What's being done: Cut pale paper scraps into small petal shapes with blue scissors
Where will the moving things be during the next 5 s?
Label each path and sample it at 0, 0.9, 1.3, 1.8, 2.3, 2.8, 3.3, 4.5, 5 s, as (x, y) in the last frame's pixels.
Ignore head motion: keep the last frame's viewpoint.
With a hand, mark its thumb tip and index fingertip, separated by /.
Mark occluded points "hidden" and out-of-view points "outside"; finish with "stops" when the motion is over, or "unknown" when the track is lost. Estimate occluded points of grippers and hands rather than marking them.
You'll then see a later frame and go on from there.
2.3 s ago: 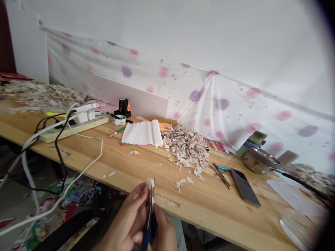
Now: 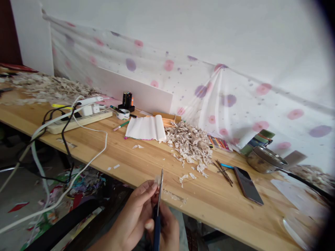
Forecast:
blue-handled scissors: (159, 206) (164, 207) (196, 211) (196, 210) (195, 209) (198, 210) (194, 206) hidden (153, 211)
small pale paper scrap: (158, 181) (160, 182) (172, 202) (174, 206) (173, 211) (174, 208) (173, 205) (149, 176) (146, 178)
left hand: (160, 186)/(158, 188) (161, 184)/(158, 183) (171, 201)/(170, 202) (171, 205)/(172, 206) (174, 209)/(173, 217) (171, 203)/(173, 208) (174, 206)/(171, 207) (149, 178)/(145, 169) (148, 178)/(144, 170)
right hand: (148, 226)/(148, 193) (153, 226)/(156, 200) (177, 205)/(185, 197) (176, 204)/(183, 198) (175, 202)/(184, 198) (180, 201)/(187, 196) (176, 204)/(183, 196) unknown

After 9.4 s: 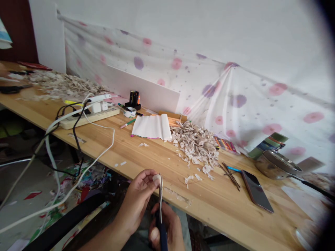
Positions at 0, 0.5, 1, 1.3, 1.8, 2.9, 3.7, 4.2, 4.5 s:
blue-handled scissors: (161, 210) (161, 208) (161, 207) (160, 206) (175, 206) (202, 216) (164, 208) stops
small pale paper scrap: (157, 179) (156, 179) (155, 178) (155, 177) (157, 181) (182, 213) (158, 178) (162, 183) (164, 185)
left hand: (160, 179)/(155, 173) (160, 179)/(155, 173) (159, 178)/(154, 172) (158, 178)/(154, 172) (161, 182)/(157, 174) (181, 210)/(182, 206) (161, 181)/(158, 179) (164, 184)/(161, 185) (166, 186)/(163, 188)
right hand: (149, 234)/(150, 212) (150, 232)/(151, 213) (151, 231)/(153, 214) (149, 227)/(150, 219) (168, 222)/(163, 206) (183, 218)/(192, 204) (150, 228)/(156, 204) (154, 235)/(148, 210) (158, 234)/(149, 211)

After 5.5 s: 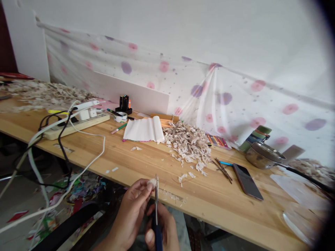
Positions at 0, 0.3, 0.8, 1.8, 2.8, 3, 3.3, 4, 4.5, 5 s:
blue-handled scissors: (157, 211) (157, 211) (157, 210) (180, 201) (184, 207) (179, 205) (160, 209) (151, 214) (151, 213) (152, 210)
small pale paper scrap: (153, 183) (154, 184) (153, 184) (159, 206) (161, 196) (155, 189) (149, 182) stops
left hand: (154, 184)/(152, 186) (156, 185)/(152, 188) (157, 185)/(153, 188) (160, 203)/(160, 208) (165, 197)/(164, 197) (159, 188)/(157, 193) (152, 184)/(149, 188) (152, 186)/(148, 191) stops
right hand: (146, 236)/(146, 216) (148, 236)/(145, 217) (147, 233)/(144, 218) (169, 204)/(173, 198) (166, 205)/(176, 200) (161, 209)/(168, 203) (144, 235)/(150, 220) (143, 246)/(141, 215) (141, 241)/(138, 218) (140, 234)/(140, 220)

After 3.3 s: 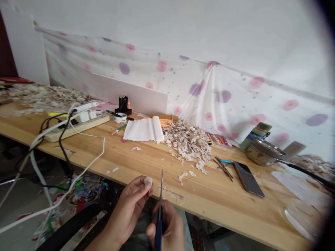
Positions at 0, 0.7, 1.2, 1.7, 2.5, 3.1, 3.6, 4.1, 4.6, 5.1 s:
blue-handled scissors: (160, 208) (152, 213) (151, 211) (152, 208) (185, 203) (183, 200) (184, 202) (185, 204) (187, 202) (184, 202)
small pale paper scrap: (148, 181) (149, 185) (147, 185) (147, 184) (162, 208) (163, 209) (160, 204) (162, 202) stops
left hand: (152, 182)/(149, 187) (152, 185)/(148, 190) (151, 185)/(149, 187) (150, 185)/(148, 189) (165, 211)/(162, 216) (164, 208)/(159, 214) (158, 191)/(158, 200) (164, 200)/(161, 204) (163, 197)/(160, 204) (164, 200)/(161, 205)
right hand: (144, 233)/(151, 218) (143, 244)/(141, 213) (141, 238)/(139, 217) (141, 232)/(141, 218) (166, 204)/(178, 194) (165, 206)/(176, 196) (165, 203)/(175, 196) (168, 202)/(176, 196) stops

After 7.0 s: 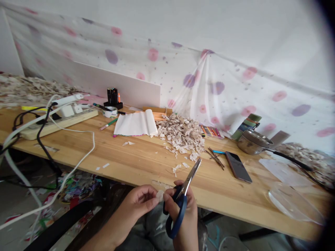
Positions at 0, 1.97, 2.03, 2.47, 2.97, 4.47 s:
blue-handled scissors: (183, 192) hidden hidden (143, 200) stops
small pale paper scrap: (160, 195) (141, 173) (141, 173) (141, 173) (140, 172) (135, 173)
left hand: (161, 198)/(159, 201) (144, 175)/(141, 177) (144, 175)/(140, 177) (144, 175)/(141, 178) (144, 175)/(140, 177) (139, 175)/(136, 178)

